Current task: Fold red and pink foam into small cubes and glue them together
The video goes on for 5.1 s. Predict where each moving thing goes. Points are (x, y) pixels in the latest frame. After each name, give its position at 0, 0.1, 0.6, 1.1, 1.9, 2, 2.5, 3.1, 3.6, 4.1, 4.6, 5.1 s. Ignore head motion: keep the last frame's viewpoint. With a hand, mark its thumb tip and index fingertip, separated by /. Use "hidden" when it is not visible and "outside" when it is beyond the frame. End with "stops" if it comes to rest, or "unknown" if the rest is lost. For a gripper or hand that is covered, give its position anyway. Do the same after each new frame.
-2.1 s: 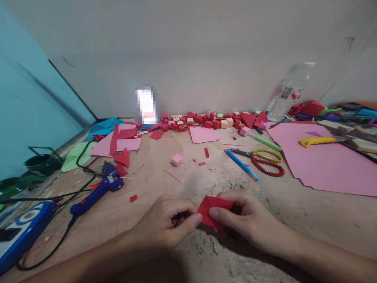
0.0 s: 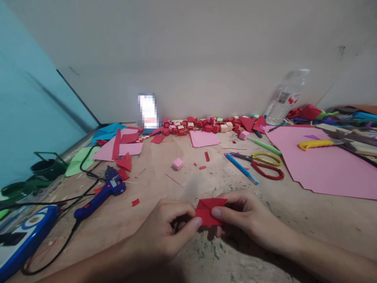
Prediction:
small folded red sheet: (210, 211) (208, 216) (207, 217) (205, 221) (207, 216) (206, 216) (205, 222) (207, 215) (211, 210) (206, 216) (205, 214) (207, 210)
left hand: (200, 220)/(196, 234) (202, 217)/(196, 218) (199, 215)/(199, 214) (200, 211)/(201, 218) (198, 213)/(199, 216) (194, 208)/(198, 216) (197, 215)/(202, 222) (207, 228)/(207, 219) (200, 219)/(207, 219) (202, 216)/(205, 218) (200, 216)/(198, 214) (194, 209)/(200, 219)
right hand: (206, 214)/(205, 227) (205, 215)/(205, 233) (209, 213)/(197, 214) (200, 239)/(202, 226) (210, 216)/(212, 213) (207, 220)/(211, 216) (205, 220)/(209, 215) (203, 212)/(205, 225) (202, 212)/(213, 227) (203, 218)/(205, 229) (209, 210)/(202, 212) (214, 207)/(208, 209)

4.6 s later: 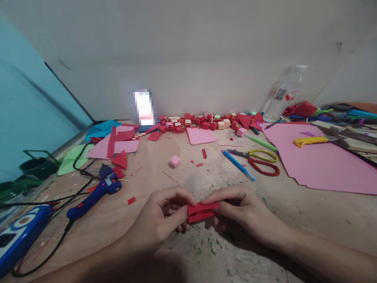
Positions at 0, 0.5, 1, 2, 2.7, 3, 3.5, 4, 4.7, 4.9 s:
small folded red sheet: (201, 211) (203, 207) (203, 211) (202, 220) (202, 218) (197, 204) (200, 212) (198, 214) (207, 205) (207, 205)
left hand: (196, 213)/(195, 211) (190, 207)/(196, 216) (193, 214)/(205, 213) (197, 217)/(202, 228) (199, 211)/(202, 216) (196, 199)/(194, 210) (198, 206)/(198, 214) (198, 212)/(203, 200) (197, 222)/(204, 221) (198, 221)/(206, 219)
right hand: (206, 208)/(199, 209) (211, 204)/(204, 206) (196, 214)/(203, 225) (200, 215)/(203, 230) (199, 209)/(202, 217) (200, 206)/(197, 204) (198, 214)/(196, 217) (192, 219)/(203, 229) (204, 208)/(206, 213) (206, 207)/(206, 214)

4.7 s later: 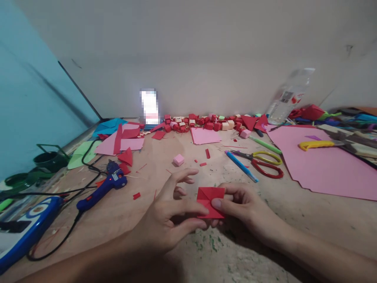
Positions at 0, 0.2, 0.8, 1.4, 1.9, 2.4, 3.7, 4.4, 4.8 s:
small folded red sheet: (210, 203) (210, 203) (210, 208) (206, 194) (203, 191) (203, 193) (207, 201) (206, 201) (209, 213)
left hand: (200, 218)/(207, 218) (201, 218)/(209, 216) (203, 220)/(211, 221) (197, 200)/(200, 205) (196, 198)/(200, 204) (198, 199)/(193, 198) (201, 205)/(202, 219) (202, 209)/(203, 224) (204, 214)/(207, 220)
right hand: (208, 205)/(209, 210) (210, 204)/(209, 211) (205, 209)/(206, 216) (211, 195)/(214, 191) (206, 198)/(215, 207) (207, 199)/(213, 208) (202, 207)/(205, 219) (199, 211)/(203, 223) (197, 225)/(212, 237)

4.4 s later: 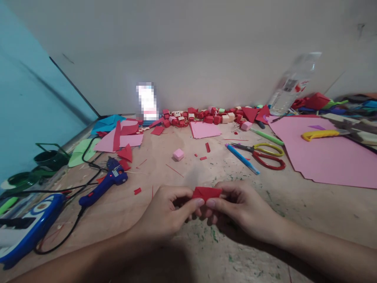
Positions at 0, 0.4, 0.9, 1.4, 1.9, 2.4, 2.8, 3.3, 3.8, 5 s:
small folded red sheet: (206, 194) (210, 206) (213, 211) (208, 222) (212, 205) (208, 212) (201, 206) (206, 202) (204, 198) (208, 198)
left hand: (202, 202)/(203, 217) (204, 207)/(207, 213) (208, 214)/(208, 215) (209, 220)/(203, 231) (206, 210)/(202, 218) (200, 208)/(198, 223) (205, 209)/(205, 204) (202, 200)/(200, 183) (202, 202)/(198, 182) (201, 195)/(202, 191)
right hand: (199, 204)/(203, 216) (198, 218)/(212, 229) (205, 216)/(199, 225) (203, 214)/(208, 225) (208, 187)/(214, 199) (202, 203)/(208, 203) (204, 197)/(201, 197) (208, 195)/(205, 187) (204, 199)/(209, 206) (205, 193)/(197, 195)

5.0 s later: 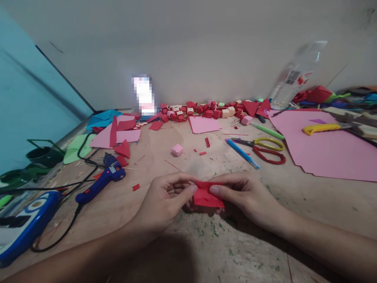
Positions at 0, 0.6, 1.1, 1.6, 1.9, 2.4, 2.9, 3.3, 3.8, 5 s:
small folded red sheet: (207, 194) (203, 194) (206, 195) (205, 196) (205, 197) (205, 198) (204, 195) (204, 195) (204, 196) (206, 206)
left hand: (201, 191)/(201, 187) (200, 190)/(199, 188) (202, 194)/(205, 186) (200, 191)/(203, 186) (199, 190)/(204, 184) (196, 193)/(203, 193) (202, 190)/(202, 201) (198, 186)/(193, 206) (201, 188)/(196, 203) (206, 197)/(204, 211)
right hand: (205, 189)/(197, 191) (205, 198)/(195, 187) (204, 189)/(199, 195) (205, 188)/(199, 194) (206, 188)/(200, 196) (204, 192)/(201, 188) (205, 191)/(201, 190) (205, 187)/(200, 192) (205, 190)/(201, 190) (205, 196)/(212, 214)

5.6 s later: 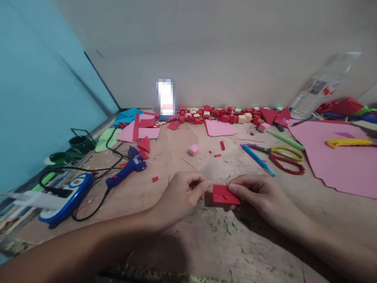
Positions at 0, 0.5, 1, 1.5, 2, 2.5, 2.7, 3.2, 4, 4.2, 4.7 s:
left hand: (211, 181)/(205, 199) (216, 192)/(221, 187) (222, 204)/(223, 196) (212, 189)/(217, 190) (214, 189)/(221, 187) (210, 188)/(214, 191) (213, 189)/(218, 189) (217, 197)/(216, 177) (218, 193)/(216, 202) (217, 192)/(214, 201) (204, 184)/(217, 177)
right hand: (222, 186)/(226, 201) (223, 189)/(217, 189) (222, 193)/(223, 202) (222, 195)/(224, 209) (225, 194)/(223, 206) (224, 191)/(224, 200) (223, 191)/(226, 201) (224, 194)/(227, 205) (216, 205)/(223, 208) (221, 193)/(225, 205) (226, 185)/(223, 190)

